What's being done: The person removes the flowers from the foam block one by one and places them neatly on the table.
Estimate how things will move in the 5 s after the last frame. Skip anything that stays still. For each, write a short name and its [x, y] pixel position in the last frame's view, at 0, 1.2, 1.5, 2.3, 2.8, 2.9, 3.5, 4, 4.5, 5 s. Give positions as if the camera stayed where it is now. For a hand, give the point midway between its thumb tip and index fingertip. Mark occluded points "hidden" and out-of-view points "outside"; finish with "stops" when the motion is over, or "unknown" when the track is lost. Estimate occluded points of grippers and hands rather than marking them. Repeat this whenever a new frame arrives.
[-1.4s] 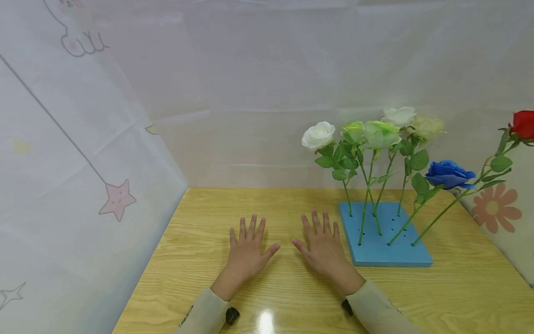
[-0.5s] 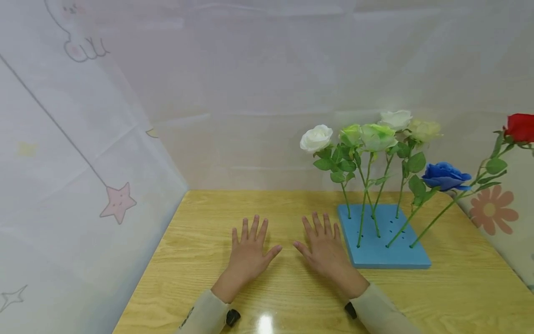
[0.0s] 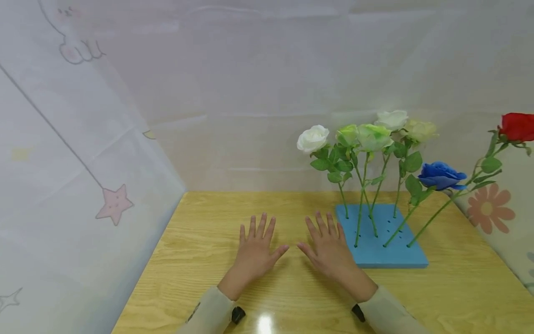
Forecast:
left hand: [274, 233] [311, 233] [321, 234] [343, 238] [350, 238] unknown
right hand: [296, 231] [332, 236] [341, 236] [370, 241] [392, 246] [396, 247] [409, 251] [412, 250] [408, 249] [407, 251]

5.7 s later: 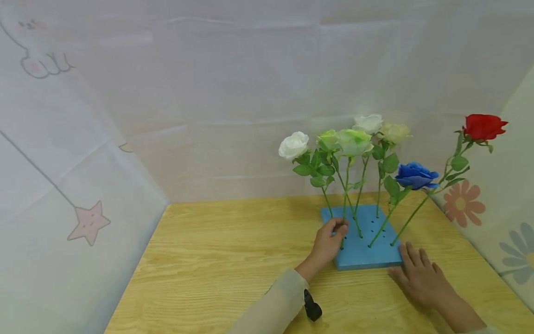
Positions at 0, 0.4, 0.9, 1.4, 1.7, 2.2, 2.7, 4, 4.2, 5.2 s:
large pale green rose: [346, 189] [349, 190] [347, 187] [341, 183] [329, 183] [312, 186] [291, 191] [268, 220] [269, 222] [285, 237]
left hand: [342, 224] [342, 225] [342, 223] [339, 220] [331, 221] [313, 224] [296, 224] [269, 240] [269, 242] [283, 250]
right hand: [387, 256] [384, 261] [377, 267] stops

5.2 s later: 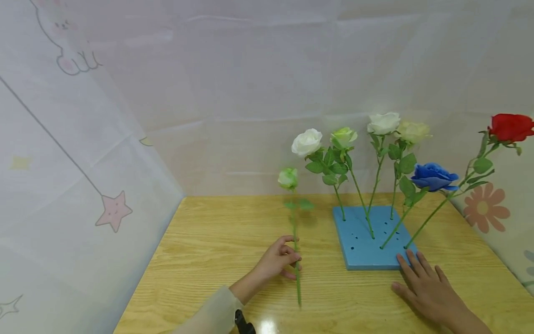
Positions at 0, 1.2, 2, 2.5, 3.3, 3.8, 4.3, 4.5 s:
large pale green rose: [295, 234] [309, 242] [310, 245] [298, 245] [285, 245] [277, 245] stops
left hand: [292, 247] [306, 253] [307, 255] [296, 255] [281, 253] [272, 253] [270, 256] [269, 255]

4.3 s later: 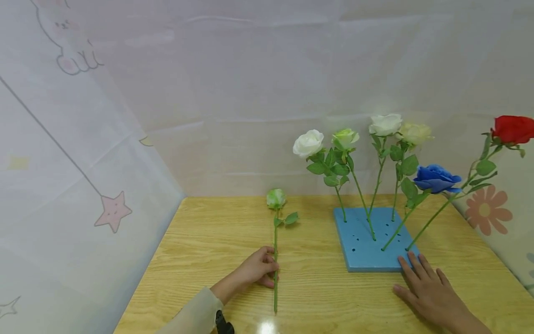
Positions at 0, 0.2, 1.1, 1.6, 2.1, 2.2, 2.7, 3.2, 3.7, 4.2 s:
left hand: [271, 257] [270, 257] [291, 236] [319, 233] [340, 233] [346, 233] [370, 234] [387, 231] [393, 232] [394, 234]

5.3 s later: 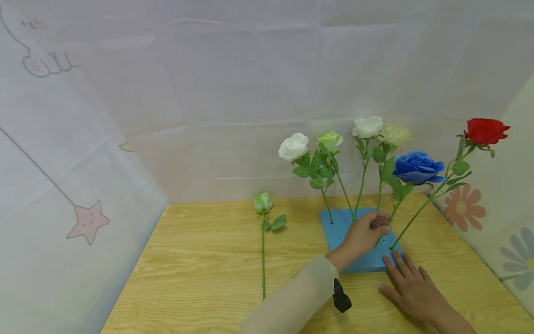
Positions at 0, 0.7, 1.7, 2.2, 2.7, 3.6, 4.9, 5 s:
blue rose: [399, 201] [379, 197] [333, 202] [295, 202] [265, 204] [241, 214] [237, 227] [237, 228]
left hand: [384, 224] [370, 225] [323, 230] [289, 227] [261, 226] [236, 232] [230, 239] [230, 239]

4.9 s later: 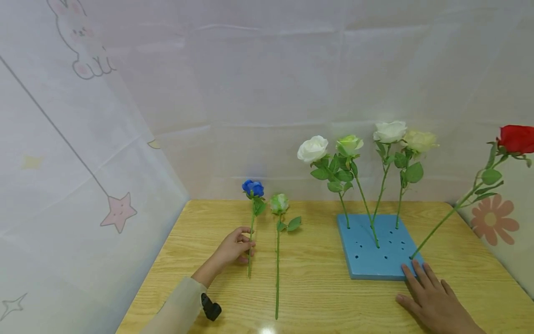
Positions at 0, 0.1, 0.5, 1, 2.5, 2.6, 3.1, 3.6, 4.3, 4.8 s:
left hand: [246, 237] [246, 237] [248, 239] [249, 239] [255, 232] [261, 232] [293, 227] [330, 231] [375, 238] [399, 240]

